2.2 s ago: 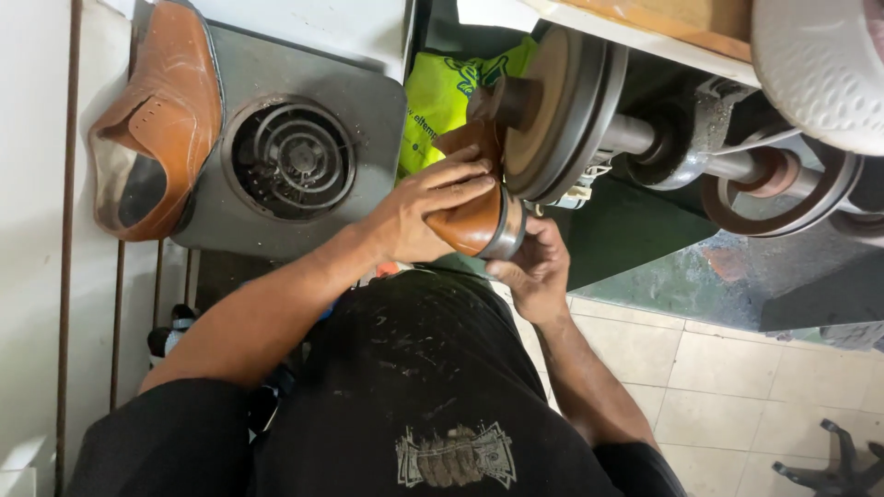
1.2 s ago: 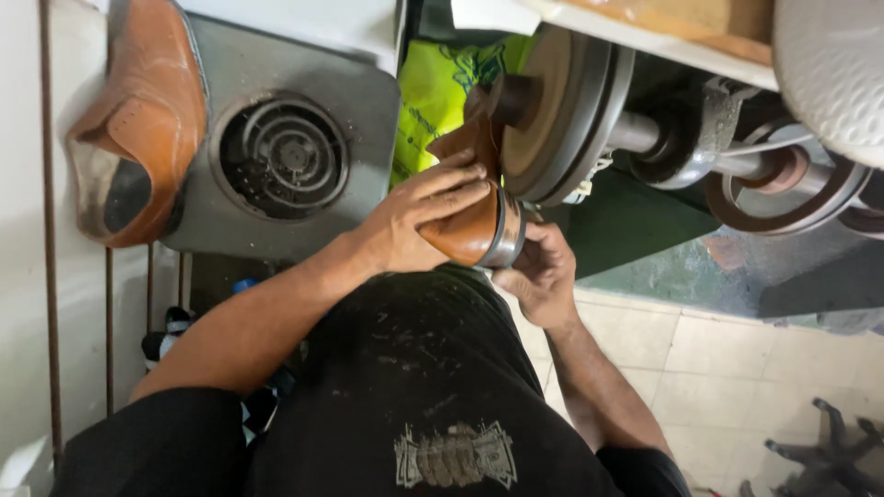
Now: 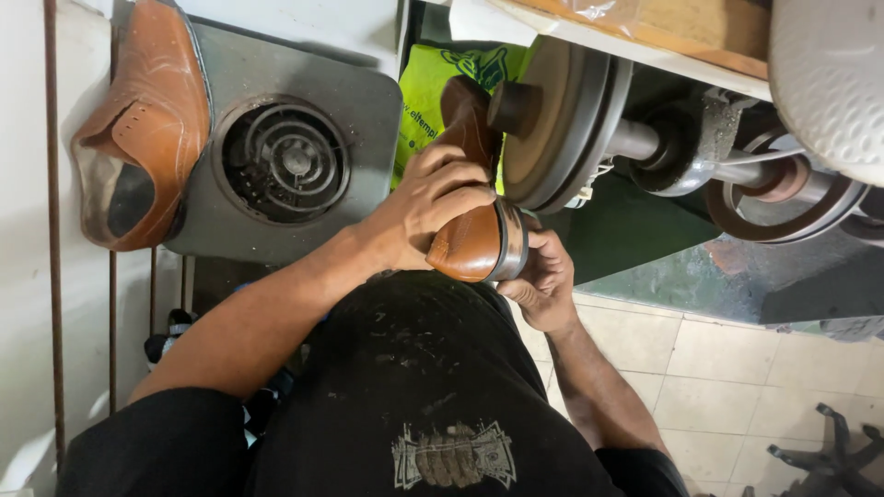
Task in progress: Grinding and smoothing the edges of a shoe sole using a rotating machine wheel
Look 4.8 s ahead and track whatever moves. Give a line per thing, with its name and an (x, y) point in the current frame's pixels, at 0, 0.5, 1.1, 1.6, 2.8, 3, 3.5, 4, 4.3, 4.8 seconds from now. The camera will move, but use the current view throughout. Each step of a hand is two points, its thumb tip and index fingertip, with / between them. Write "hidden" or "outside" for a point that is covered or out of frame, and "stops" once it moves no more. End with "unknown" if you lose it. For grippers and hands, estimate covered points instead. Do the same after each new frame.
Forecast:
left hand: (476, 246)/(498, 202) (474, 243)/(497, 210) (472, 231)/(485, 198) (478, 221)/(476, 179) (479, 236)/(487, 191) (473, 235)/(479, 186) (462, 237)/(475, 187) (472, 243)/(487, 190) (468, 243)/(470, 186) (461, 237)/(469, 193)
right hand: (500, 282)/(520, 239) (504, 281)/(525, 246) (498, 266)/(520, 231) (492, 240)/(508, 213) (503, 247)/(519, 227) (500, 232)/(511, 217) (496, 239)/(507, 219) (501, 260)/(520, 232) (494, 236)/(504, 215) (495, 229)/(502, 210)

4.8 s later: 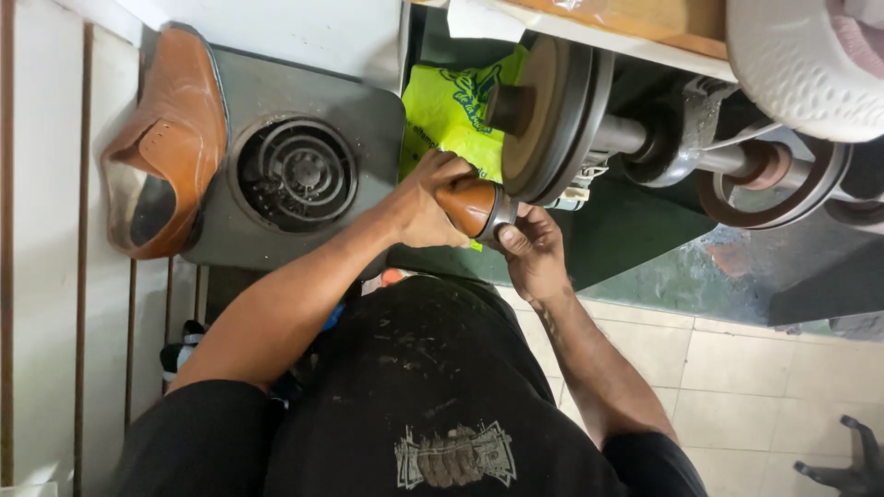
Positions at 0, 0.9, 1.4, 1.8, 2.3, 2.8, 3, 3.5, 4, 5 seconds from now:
left hand: (464, 235)/(470, 191) (469, 237)/(474, 188) (476, 258)/(482, 199) (478, 258)/(475, 202) (470, 255)/(476, 204) (472, 259)/(474, 192) (474, 247)/(470, 194) (469, 253)/(466, 203) (467, 245)/(465, 198) (470, 246)/(472, 190)
right hand: (496, 224)/(502, 206) (502, 222)/(507, 208) (507, 239)/(511, 220) (511, 211)/(508, 210) (511, 228)/(509, 220) (509, 223)/(506, 224) (508, 211)/(505, 216) (508, 211)/(503, 217) (509, 204)/(504, 212) (504, 222)/(504, 210)

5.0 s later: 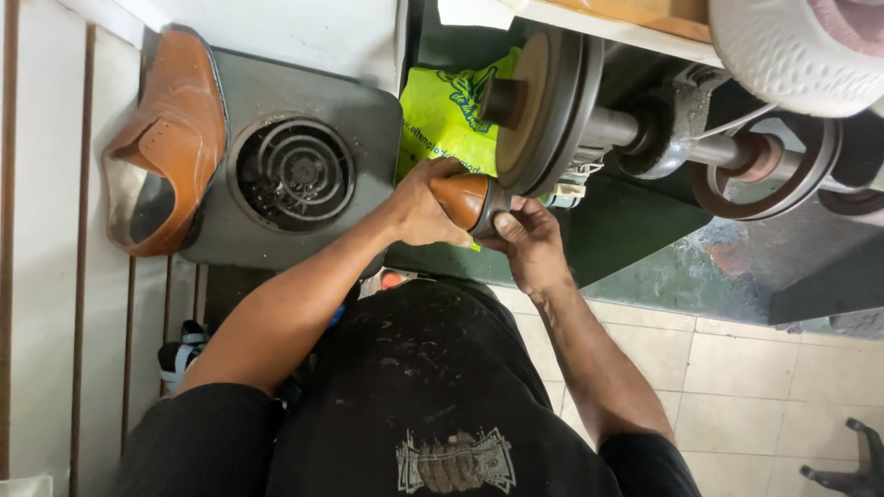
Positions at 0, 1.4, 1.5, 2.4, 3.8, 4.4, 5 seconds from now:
brown leather shoe: (466, 202) (469, 198) (471, 201) (468, 192) (470, 199) (505, 305) (480, 310)
left hand: (466, 241)/(467, 186) (483, 227)/(483, 178) (479, 230)/(484, 182) (459, 223)/(476, 188) (463, 235)/(472, 190) (446, 337)/(495, 237) (484, 346)/(476, 305)
right hand: (499, 217)/(499, 206) (492, 240)/(505, 209) (495, 251)/(511, 217) (484, 255)/(505, 215) (494, 218)/(501, 205) (585, 318)/(540, 276) (520, 273)/(561, 254)

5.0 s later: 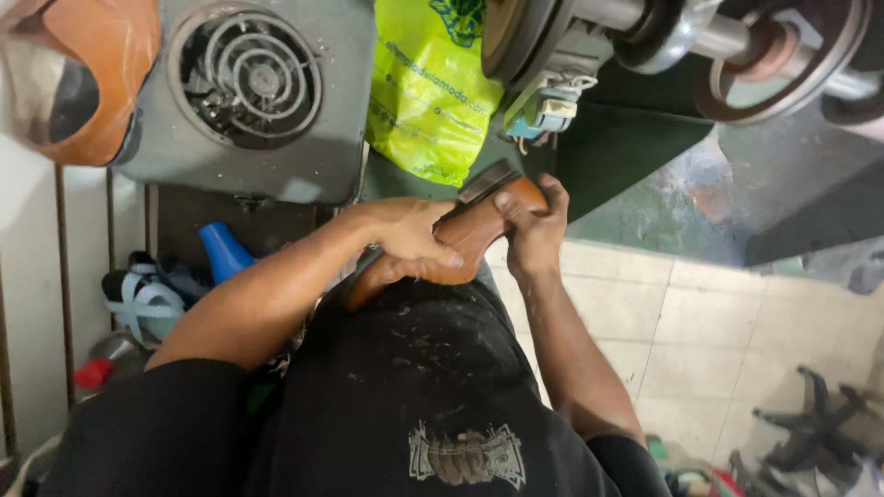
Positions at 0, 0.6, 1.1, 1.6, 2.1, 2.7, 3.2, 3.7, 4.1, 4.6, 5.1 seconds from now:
brown leather shoe: (459, 235) (489, 180) (502, 186) (503, 188) (502, 200) (501, 183) (499, 197) (499, 203) (497, 191) (496, 203) (495, 192)
left hand: (462, 264)/(454, 227) (479, 181)/(465, 124) (481, 171)/(473, 106) (481, 138)/(472, 88) (487, 166)/(479, 103) (483, 126)/(477, 80) (484, 150)/(479, 98) (484, 152)/(477, 99) (486, 138)/(476, 91) (487, 159)/(482, 97) (487, 136)/(478, 90)
right hand: (502, 197)/(546, 180) (479, 190)/(528, 115) (508, 143)/(540, 85) (511, 102)/(521, 75) (506, 131)/(529, 94) (508, 100)/(522, 69) (503, 108)/(520, 77) (510, 119)/(525, 92) (511, 104)/(524, 78) (517, 133)/(539, 101) (512, 104)/(524, 77)

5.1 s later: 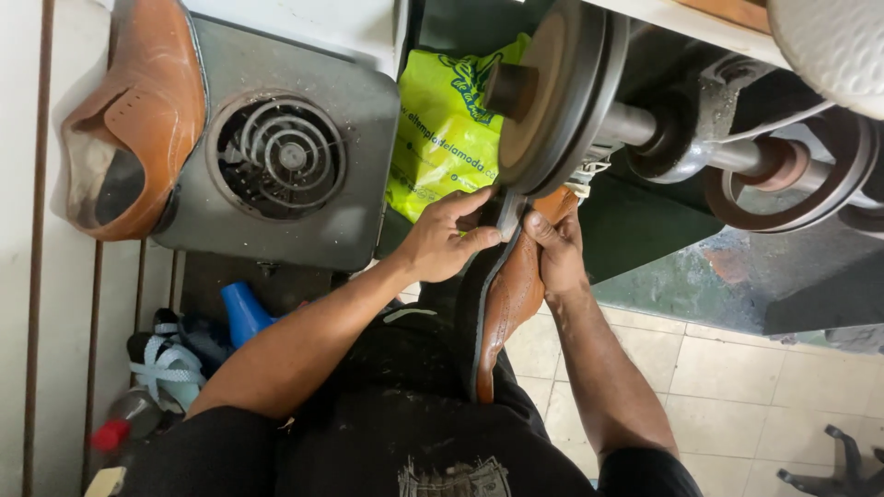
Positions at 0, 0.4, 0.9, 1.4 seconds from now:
left hand: (499, 231)/(491, 185) (495, 236)/(489, 190) (500, 249)/(494, 197) (497, 214)/(489, 179)
right hand: (523, 211)/(536, 181) (518, 216)/(536, 185) (527, 231)/(543, 204) (525, 197)/(538, 166)

